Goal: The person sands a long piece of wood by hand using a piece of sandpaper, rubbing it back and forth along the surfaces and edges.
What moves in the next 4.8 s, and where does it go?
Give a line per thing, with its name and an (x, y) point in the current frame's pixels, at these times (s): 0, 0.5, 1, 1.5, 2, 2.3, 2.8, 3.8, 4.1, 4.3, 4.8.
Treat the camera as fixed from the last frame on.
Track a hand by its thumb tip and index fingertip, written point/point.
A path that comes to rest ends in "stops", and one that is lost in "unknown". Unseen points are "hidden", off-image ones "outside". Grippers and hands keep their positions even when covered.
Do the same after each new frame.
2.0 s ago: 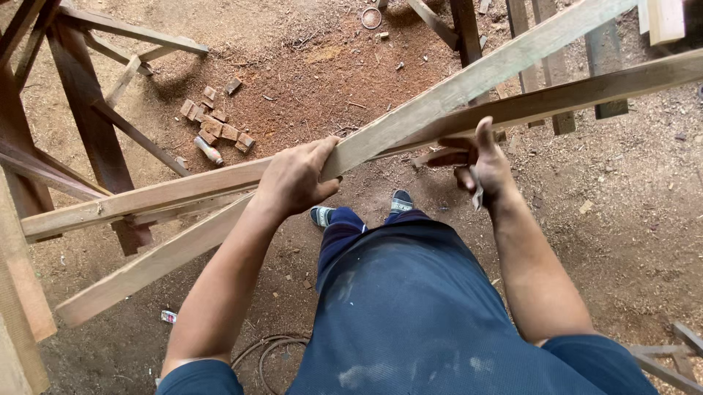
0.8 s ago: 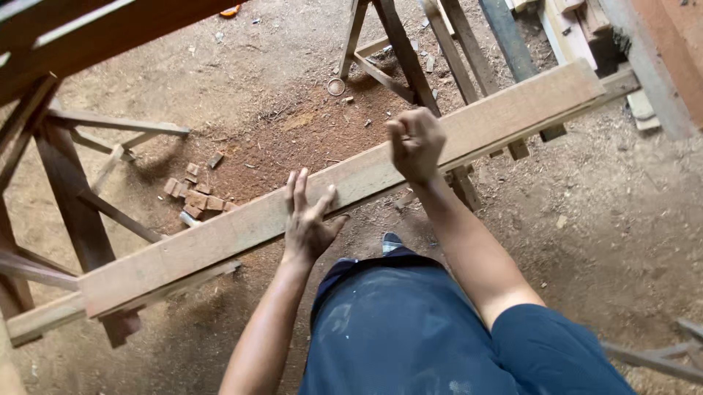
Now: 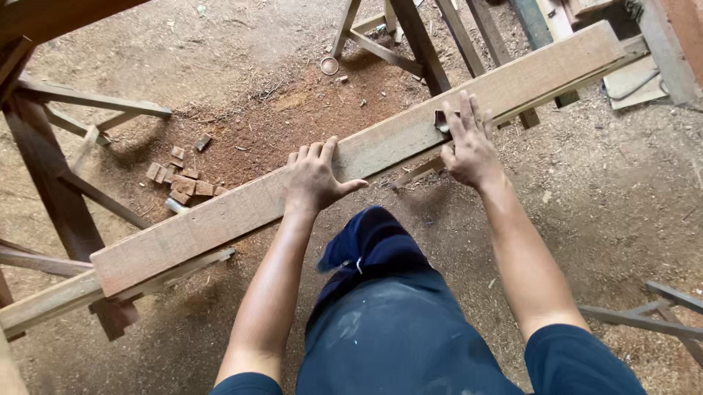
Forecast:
long pale wooden plank: (365, 154) (344, 153) (341, 160) (347, 153) (341, 158) (346, 159) (343, 161) (445, 87) (469, 85) (466, 85) (453, 87)
small piece of sandpaper: (444, 121) (442, 124) (474, 114) (479, 92) (491, 89) (359, 149) (380, 152) hidden hidden hidden (501, 87)
left hand: (370, 187)/(331, 137) (363, 196)/(328, 136) (360, 200)/(332, 138) (358, 193)/(328, 137) (354, 195)/(322, 140) (351, 196)/(318, 142) (357, 203)/(323, 141) (467, 129)/(426, 82) (485, 134)/(456, 84) (485, 130)/(451, 84) (492, 120)/(463, 73)
right hand: (450, 136)/(451, 102) (440, 125)/(441, 131) (471, 103)/(470, 129) (468, 103)/(455, 100) (474, 89)/(463, 105) (341, 208)/(356, 155) (353, 211)/(363, 155) (488, 64)/(473, 71) (528, 65)/(554, 25) (504, 84)/(507, 50) (525, 70)/(531, 37)

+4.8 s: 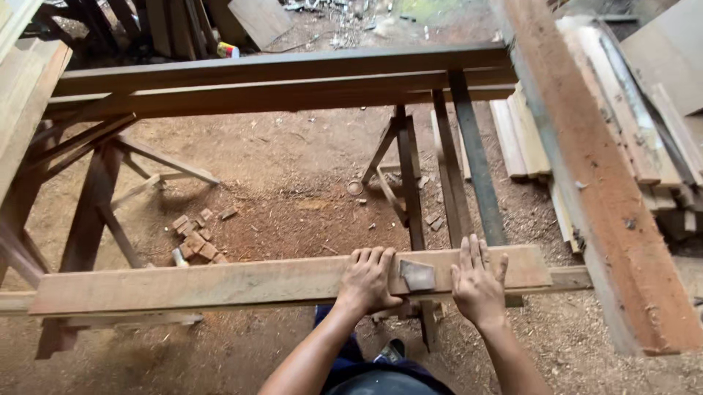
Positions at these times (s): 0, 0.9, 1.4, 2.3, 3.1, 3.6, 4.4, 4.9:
long pale wooden plank: (294, 281) (309, 283) (294, 284) (278, 279) stops
left hand: (400, 302)/(389, 249) (399, 306)/(383, 248) (403, 306)/(386, 251) (372, 264)/(349, 208) (369, 263)/(333, 176) outside/(490, 283) outside/(691, 331) unknown
right hand: (455, 267)/(468, 240) (468, 265)/(486, 237) (431, 268)/(449, 238) (431, 260)/(462, 231) (383, 301)/(392, 243) (387, 291)/(395, 243) (321, 284)/(324, 240) (362, 266)/(375, 226)

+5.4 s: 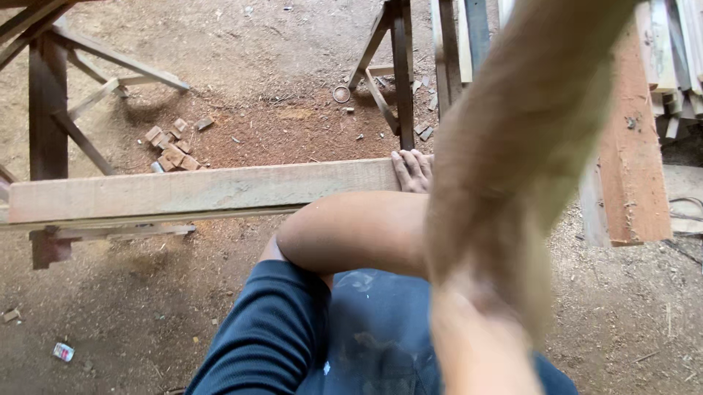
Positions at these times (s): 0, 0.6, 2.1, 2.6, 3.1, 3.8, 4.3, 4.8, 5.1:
long pale wooden plank: (275, 187) (278, 190) (236, 191) (240, 193) (236, 198) (242, 197) (240, 201) (242, 200) (251, 199)
left hand: outside (360, 210)/(341, 153) (295, 207)/(275, 151) (297, 214)/(280, 159) (297, 218)/(283, 166) (299, 220)/(279, 167) (298, 223)/(278, 169) (302, 226)/(284, 168) (301, 212)/(290, 162)
right hand: (364, 185)/(379, 140) (439, 165)/(461, 136) (297, 184)/(318, 145) (349, 175)/(394, 153) (361, 178)/(393, 156) (326, 182)/(358, 153) (341, 183)/(380, 155) (408, 167)/(451, 157) (283, 234)/(296, 191)

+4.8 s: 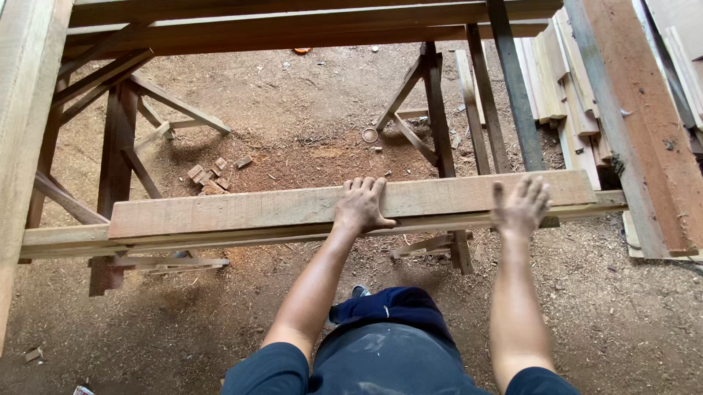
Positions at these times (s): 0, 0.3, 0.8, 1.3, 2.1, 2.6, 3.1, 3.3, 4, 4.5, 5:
long pale wooden plank: (349, 203) (354, 202) (338, 206) (366, 203) (361, 197) (351, 196) (354, 192) (362, 190) (356, 191) stops
left hand: (398, 229)/(380, 178) (393, 218)/(385, 173) (394, 230)/(380, 178) (401, 231)/(392, 176) (403, 213)/(393, 184) (412, 208)/(387, 174) (348, 183)/(317, 162) (407, 207)/(404, 181) (381, 196)/(369, 172) (322, 191)/(317, 180) (307, 195)/(310, 181)
right hand: (496, 177)/(534, 170) (384, 235)/(396, 197) (423, 205)/(432, 194) (460, 182)/(476, 173) (414, 174)/(429, 182) (412, 173)/(428, 181) (412, 169)/(427, 177) stops

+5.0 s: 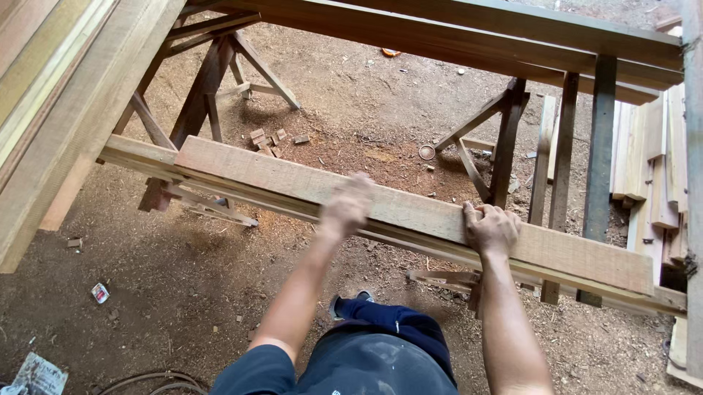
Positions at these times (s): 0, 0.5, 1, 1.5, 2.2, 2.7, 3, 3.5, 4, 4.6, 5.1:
long pale wooden plank: (401, 210) (406, 208) (403, 207) (389, 208) (424, 213) (413, 208) (416, 206) (420, 206) (423, 211) (416, 206) (413, 205)
left hand: (358, 196)/(364, 184) (460, 233)/(448, 195) (401, 205)/(373, 173) (442, 245)/(430, 204) (411, 219)/(403, 192) (402, 209)/(389, 178) (404, 203)/(399, 187) (446, 227)/(432, 192) (417, 216)/(385, 175) (377, 202)/(343, 172) (415, 226)/(392, 186)
right hand: (465, 204)/(476, 215) (454, 213)/(471, 186) (437, 245)/(460, 197) (434, 242)/(450, 199) (450, 255)/(472, 202) (443, 248)/(464, 194) stops

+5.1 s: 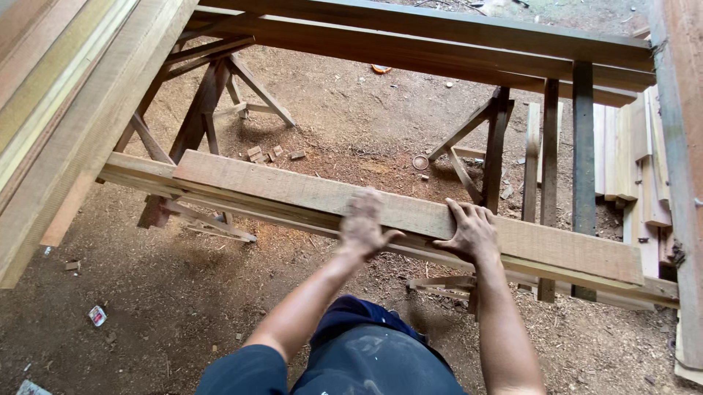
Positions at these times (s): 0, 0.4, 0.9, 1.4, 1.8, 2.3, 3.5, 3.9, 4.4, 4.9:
long pale wooden plank: (398, 212) (409, 216) (413, 215) (404, 215) stops
left hand: (400, 231)/(375, 194) (422, 244)/(399, 201) (372, 217)/(348, 183) (396, 234)/(382, 200) (407, 235)/(384, 201) (337, 193)/(307, 170) (367, 220)/(348, 185) (401, 223)/(375, 189) (395, 222)/(373, 190) (408, 239)/(397, 201)

